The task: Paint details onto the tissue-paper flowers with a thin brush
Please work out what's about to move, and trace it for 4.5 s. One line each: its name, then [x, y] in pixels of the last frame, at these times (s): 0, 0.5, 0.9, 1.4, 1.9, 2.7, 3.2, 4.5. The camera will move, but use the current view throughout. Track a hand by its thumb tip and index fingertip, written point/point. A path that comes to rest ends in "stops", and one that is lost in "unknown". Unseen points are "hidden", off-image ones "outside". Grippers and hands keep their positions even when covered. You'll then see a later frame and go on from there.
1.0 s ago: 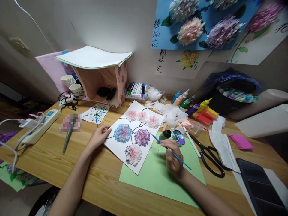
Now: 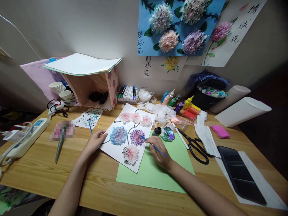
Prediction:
blue paintbrush: [154, 147] [159, 146] [158, 145] [157, 144] [160, 145] [163, 146] [160, 147] [163, 147]
right hand: [151, 146]/[146, 144] [157, 145]/[152, 144] [157, 144]/[151, 143] [156, 143]/[151, 143] [159, 144]/[154, 144] [161, 145]/[156, 146] [160, 145]/[156, 149] [161, 146]/[157, 149]

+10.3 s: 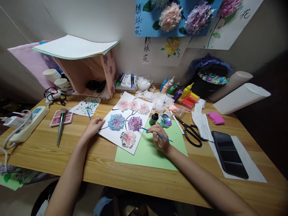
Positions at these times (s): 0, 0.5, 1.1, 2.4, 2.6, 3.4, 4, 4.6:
blue paintbrush: [157, 134] [155, 133] [156, 134] [89, 117] [88, 114] [91, 112] stops
thin dark blue paintbrush: [89, 115] [89, 115] [89, 115] [89, 115] [86, 115] [148, 118] [135, 119] [134, 125]
left hand: [108, 121]/[106, 122] [107, 121]/[106, 122] [107, 121]/[106, 123] [88, 120]/[91, 121] [85, 121]/[89, 122] [103, 104]/[103, 111] [105, 110]/[103, 117] [107, 113]/[105, 120]
right hand: [153, 133]/[148, 133] [153, 132]/[147, 132] [153, 132]/[148, 132] [91, 115]/[90, 116] [91, 116]/[89, 117] [135, 118]/[130, 116] [129, 120]/[128, 123] [129, 127]/[127, 130]

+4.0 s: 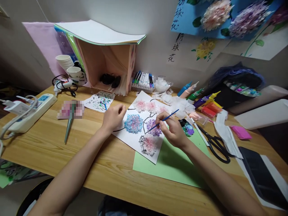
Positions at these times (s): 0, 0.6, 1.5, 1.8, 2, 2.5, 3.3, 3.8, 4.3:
thin dark blue paintbrush: [162, 121] [161, 128] [161, 127] [161, 126] [163, 125] [229, 99] [211, 101] [224, 99] [209, 100]
left hand: [125, 107]/[121, 115] [129, 110]/[125, 118] [129, 109]/[126, 118] [129, 109]/[125, 117] [128, 109]/[125, 117] [132, 112]/[127, 119] [134, 114]/[128, 120] stops
right hand: [159, 121]/[156, 125] [158, 131]/[156, 133] [159, 129]/[156, 133] [159, 128]/[156, 131] [159, 126]/[157, 129] [227, 93]/[215, 106] [213, 94]/[207, 105] [230, 90]/[217, 103] [207, 97]/[203, 107]

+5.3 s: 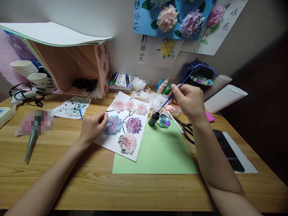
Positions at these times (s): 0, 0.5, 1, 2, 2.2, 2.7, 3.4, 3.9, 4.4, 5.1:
thin dark blue paintbrush: [176, 91] [180, 91] [137, 123] [132, 134] [131, 136] [128, 148] [111, 132] [111, 132] stops
right hand: [170, 86]/[170, 96] [175, 84]/[173, 97] [132, 125]/[132, 130] [126, 136]/[125, 140] [125, 139]/[124, 142] [120, 150]/[119, 153] [106, 137]/[111, 142] [106, 136]/[112, 141] [106, 135]/[112, 140] [107, 132]/[112, 138]

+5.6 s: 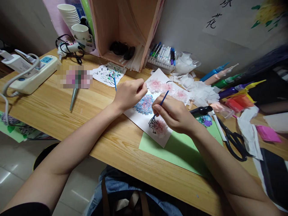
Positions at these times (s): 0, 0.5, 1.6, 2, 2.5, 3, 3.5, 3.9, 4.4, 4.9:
thin dark blue paintbrush: [160, 106] [171, 101] [169, 103] outside outside [278, 77] [284, 76] outside [219, 102] [186, 113]
left hand: [145, 85]/[142, 92] [145, 84]/[141, 92] [145, 85]/[140, 93] [145, 85]/[139, 94] [145, 87]/[138, 95] [146, 87]/[137, 95] [146, 88]/[138, 95] [146, 87]/[138, 95] [147, 89]/[141, 97] [148, 90]/[142, 98]
right hand: [155, 107]/[156, 115] [165, 101]/[162, 110] [163, 104]/[162, 111] outside/[264, 79] outside/[273, 86] [283, 59]/[256, 90] outside/[259, 86] outside/[275, 82] [218, 98]/[205, 111] [183, 111]/[179, 120]

